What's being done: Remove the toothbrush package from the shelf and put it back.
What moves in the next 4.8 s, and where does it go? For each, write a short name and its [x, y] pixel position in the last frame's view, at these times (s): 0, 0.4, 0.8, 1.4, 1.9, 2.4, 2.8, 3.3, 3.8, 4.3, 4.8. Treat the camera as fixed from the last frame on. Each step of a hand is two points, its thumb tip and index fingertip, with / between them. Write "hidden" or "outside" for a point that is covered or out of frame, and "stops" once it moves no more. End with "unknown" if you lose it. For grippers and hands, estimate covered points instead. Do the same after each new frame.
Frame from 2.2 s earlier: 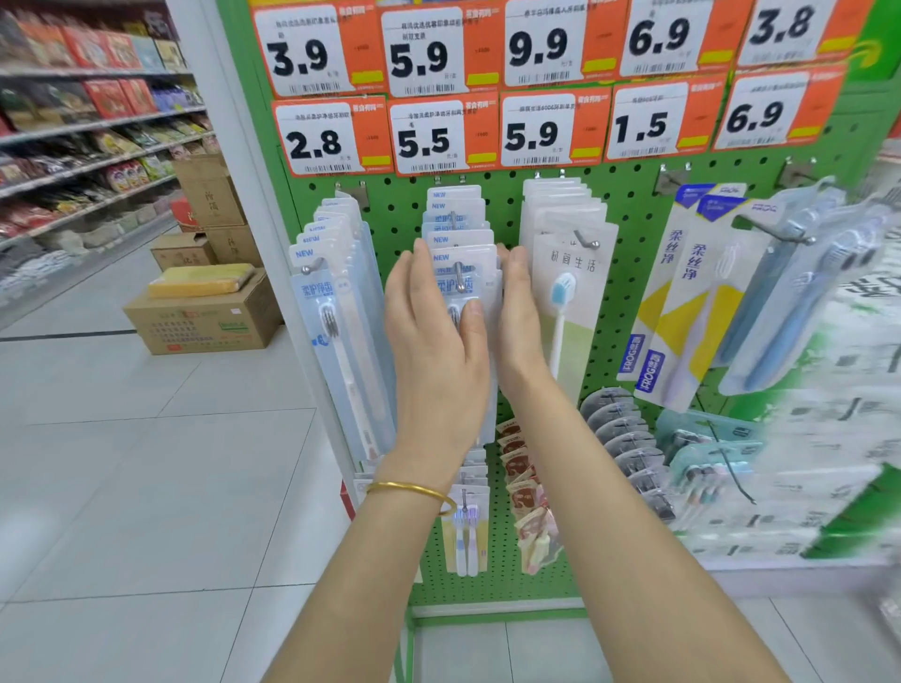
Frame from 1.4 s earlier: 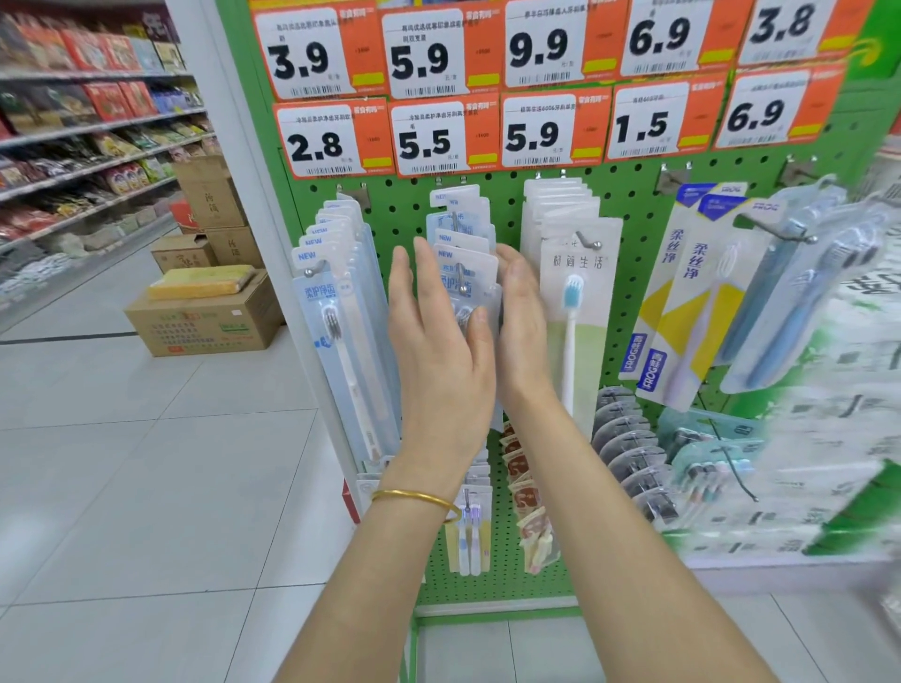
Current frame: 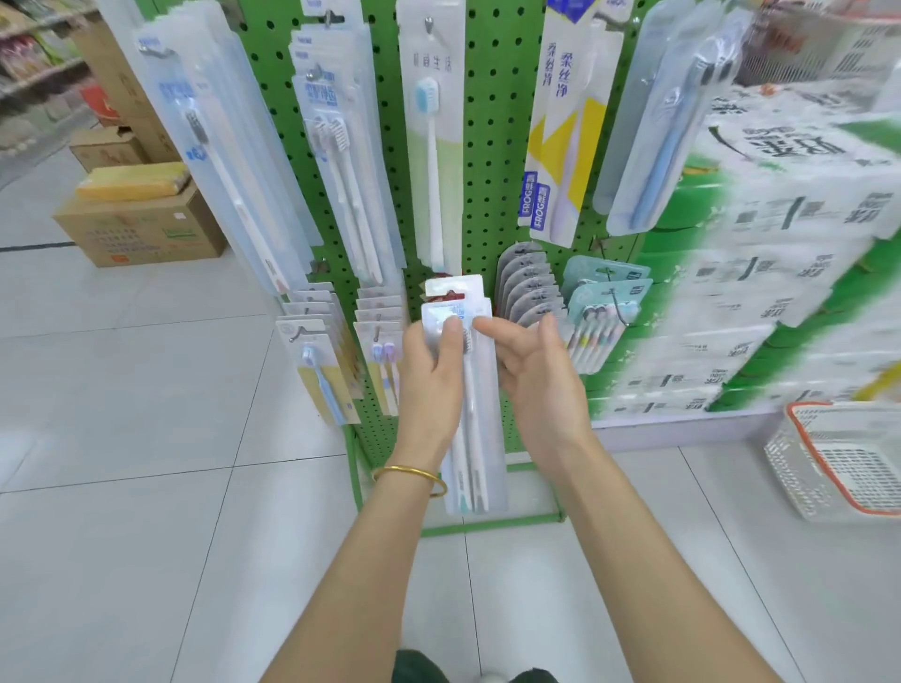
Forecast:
light blue twin toothbrush pack: [467, 397] [476, 405] [508, 372] [514, 346] [499, 375] [450, 367] [398, 277] [333, 190] [332, 157] [335, 145] [327, 130]
left hand: [454, 318]/[456, 338] [459, 316]/[455, 334] [535, 392]/[478, 328] [533, 454]/[519, 361] [501, 363]/[514, 355] [422, 242]/[423, 232] [329, 145]/[321, 125] [287, 116]/[245, 75] [324, 122]/[298, 57] [329, 114]/[311, 65] [331, 105]/[312, 60]
right hand: [538, 315]/[473, 325] [493, 376]/[488, 388] [528, 345]/[530, 357] [535, 327]/[527, 332] [516, 361]/[511, 341] [461, 351]/[450, 351] [355, 264]/[373, 233] [311, 208]/[381, 185] [331, 156]/[364, 171] [328, 160]/[368, 169] [361, 106]/[380, 86]

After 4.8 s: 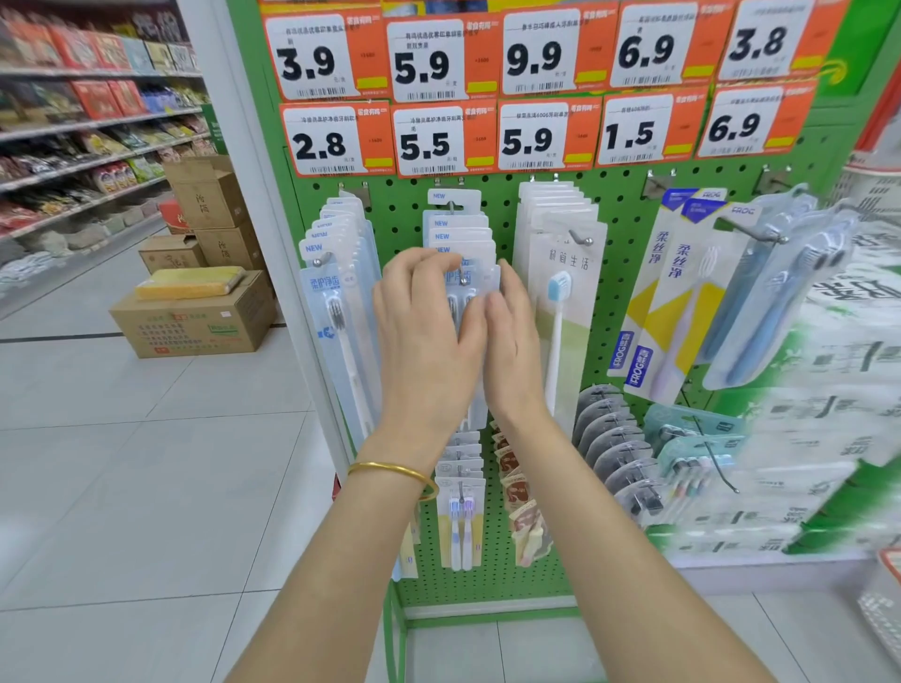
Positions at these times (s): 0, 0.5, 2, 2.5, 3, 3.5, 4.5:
light blue twin toothbrush pack: [469, 324] [479, 375] stops
light blue twin toothbrush pack: hidden hidden [520, 416] [622, 566] [658, 618] [721, 587] [725, 603]
left hand: [469, 296]/[454, 257] [468, 292]/[453, 255] [471, 302]/[453, 253] [532, 453]/[497, 405] [614, 487]/[601, 496] [725, 623]/[649, 521] [690, 551]/[691, 543]
right hand: [487, 289]/[494, 262] [506, 219]/[452, 239] [531, 389]/[509, 357] [625, 502]/[567, 470] [683, 531]/[658, 527] [701, 521]/[708, 535] [700, 554]/[695, 528]

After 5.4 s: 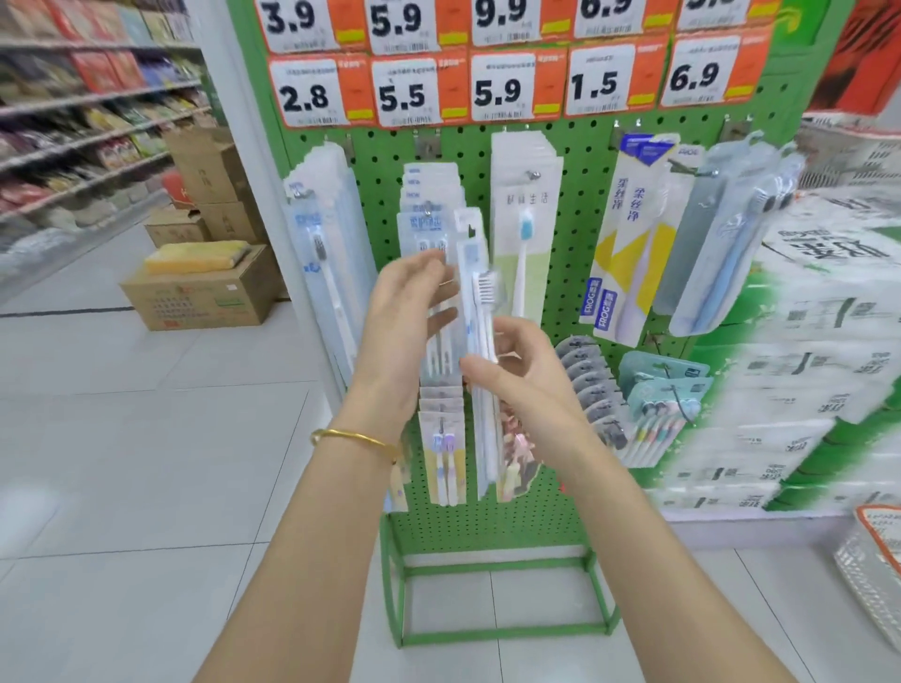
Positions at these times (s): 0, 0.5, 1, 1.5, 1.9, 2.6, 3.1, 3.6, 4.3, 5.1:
light blue twin toothbrush pack: [480, 352] [447, 309] [439, 283] [431, 261] [434, 264] [425, 263] stops
white-green pack with blue-head toothbrush: [522, 256] [522, 256] [522, 256] [522, 256] [522, 256] [522, 256] [516, 256] [530, 270] [593, 393] [634, 472]
left hand: [436, 262]/[445, 255] [417, 246]/[394, 205] [422, 257]/[378, 197] [432, 241]/[389, 202] [427, 265]/[394, 214] [440, 273]/[421, 209] [506, 282]/[497, 221] [505, 263]/[500, 222] [583, 304]/[583, 311] [666, 538]/[622, 473]
right hand: [454, 358]/[478, 323] [411, 321]/[465, 302] [412, 277]/[457, 266] [410, 244]/[462, 232] [407, 253]/[460, 240] [470, 333]/[475, 310] [547, 250]/[550, 230] [552, 246]/[540, 241] [607, 345]/[595, 364] [647, 432]/[646, 435]

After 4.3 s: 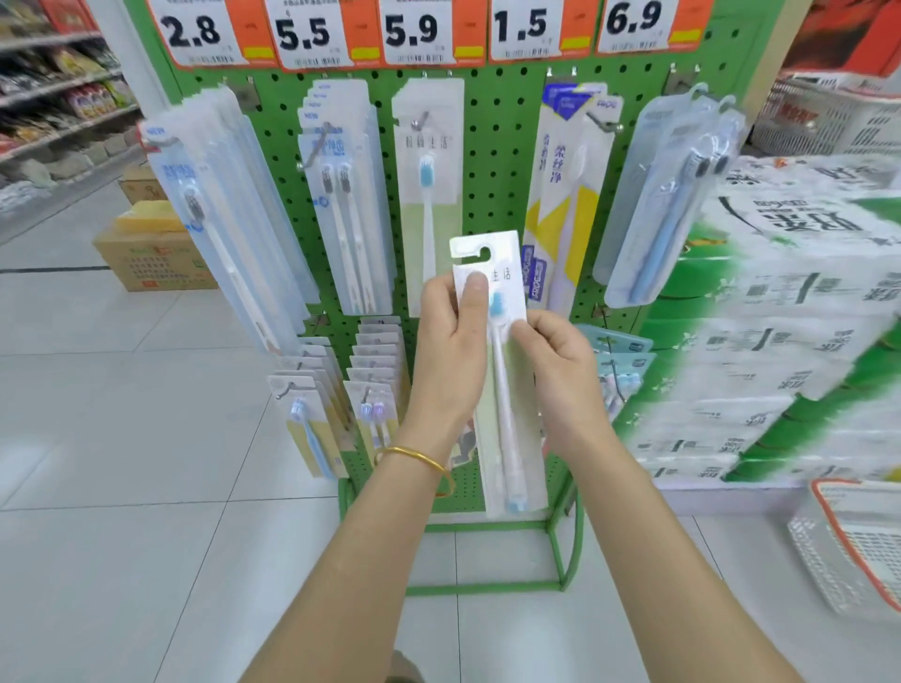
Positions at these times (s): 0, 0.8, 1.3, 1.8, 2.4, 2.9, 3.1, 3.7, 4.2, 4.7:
white-green pack with blue-head toothbrush: [500, 373] [554, 453] [565, 433] [545, 459] [500, 435] [450, 257] [444, 241] [424, 240] stops
left hand: [478, 279]/[482, 287] [565, 522]/[534, 455] [555, 532]/[554, 476] [555, 482]/[558, 473] [481, 329]/[493, 317] [400, 180]/[416, 189] [400, 178]/[408, 175] [406, 190]/[416, 189] [403, 201]/[383, 167] [405, 201]/[360, 144]
right hand: [510, 324]/[502, 343] [569, 413]/[567, 416] [589, 422]/[585, 419] [561, 451]/[555, 440] [508, 450]/[488, 422] [406, 270]/[469, 241] [393, 252]/[465, 231] [475, 196]/[472, 174] [458, 161]/[450, 154] [465, 148]/[458, 147]

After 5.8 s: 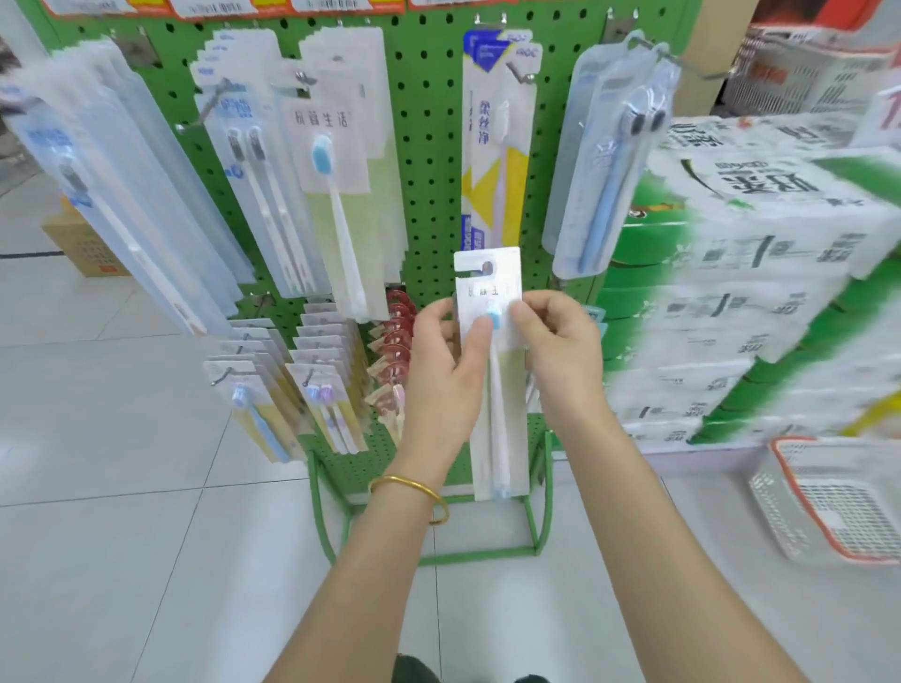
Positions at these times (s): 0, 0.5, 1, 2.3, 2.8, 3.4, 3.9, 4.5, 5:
white-green pack with blue-head toothbrush: [496, 373] [501, 417] [553, 392] [495, 401] [478, 402] [404, 280] [359, 229] [360, 209] [355, 204]
left hand: [486, 319]/[468, 299] [505, 365]/[497, 346] [552, 470]/[526, 405] [494, 349]/[490, 344] [453, 293]/[464, 289] [331, 180]/[343, 180] [306, 151]/[301, 128] [316, 144]/[315, 130] [312, 148]/[285, 107]
right hand: [515, 304]/[509, 305] [519, 372]/[513, 380] [580, 362]/[575, 368] [514, 390]/[507, 377] [490, 391]/[482, 379] [357, 278]/[409, 236] [296, 211]/[371, 190] [398, 108]/[383, 94] [383, 90]/[377, 83]

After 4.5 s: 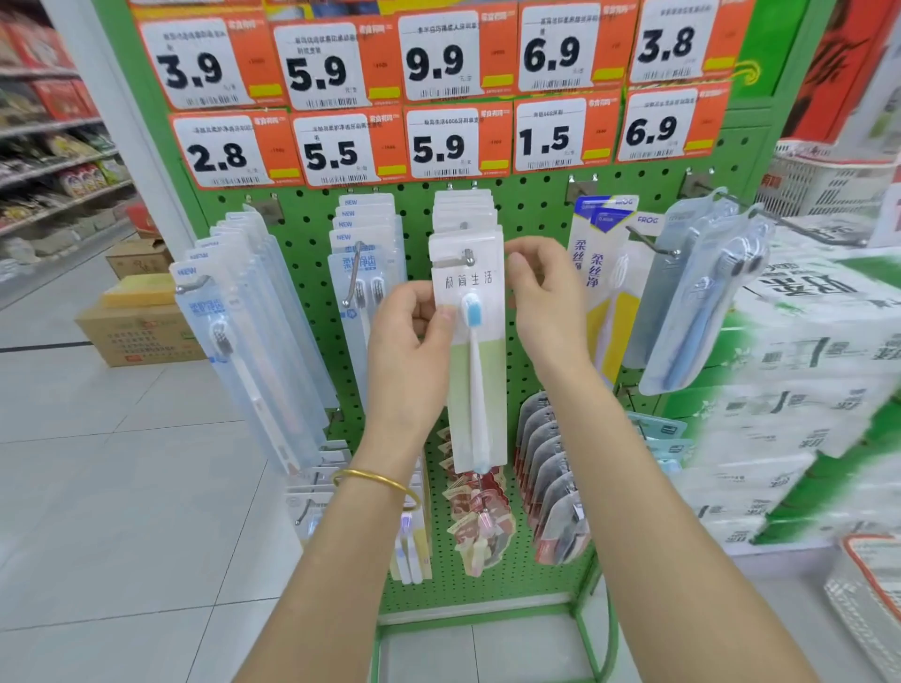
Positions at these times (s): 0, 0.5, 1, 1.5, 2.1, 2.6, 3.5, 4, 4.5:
white-green pack with pink-head toothbrush: hidden hidden [521, 322] [612, 444] [664, 584] [670, 565] [643, 541] [638, 581] [583, 543]
left hand: [450, 301]/[459, 294] [451, 307]/[427, 272] [455, 359]/[437, 293] [597, 397]/[552, 371] [639, 489]/[621, 486] [697, 633]/[638, 544] [663, 598]/[656, 585] [607, 464]/[615, 460] [546, 405]/[565, 402]
right hand: [511, 259]/[498, 248] [496, 243]/[493, 238] [542, 263]/[538, 262] [634, 363]/[640, 366] [665, 529]/[678, 559] [672, 513]/[680, 529] [658, 527]/[652, 516] [646, 566]/[637, 550] [593, 553]/[536, 492]

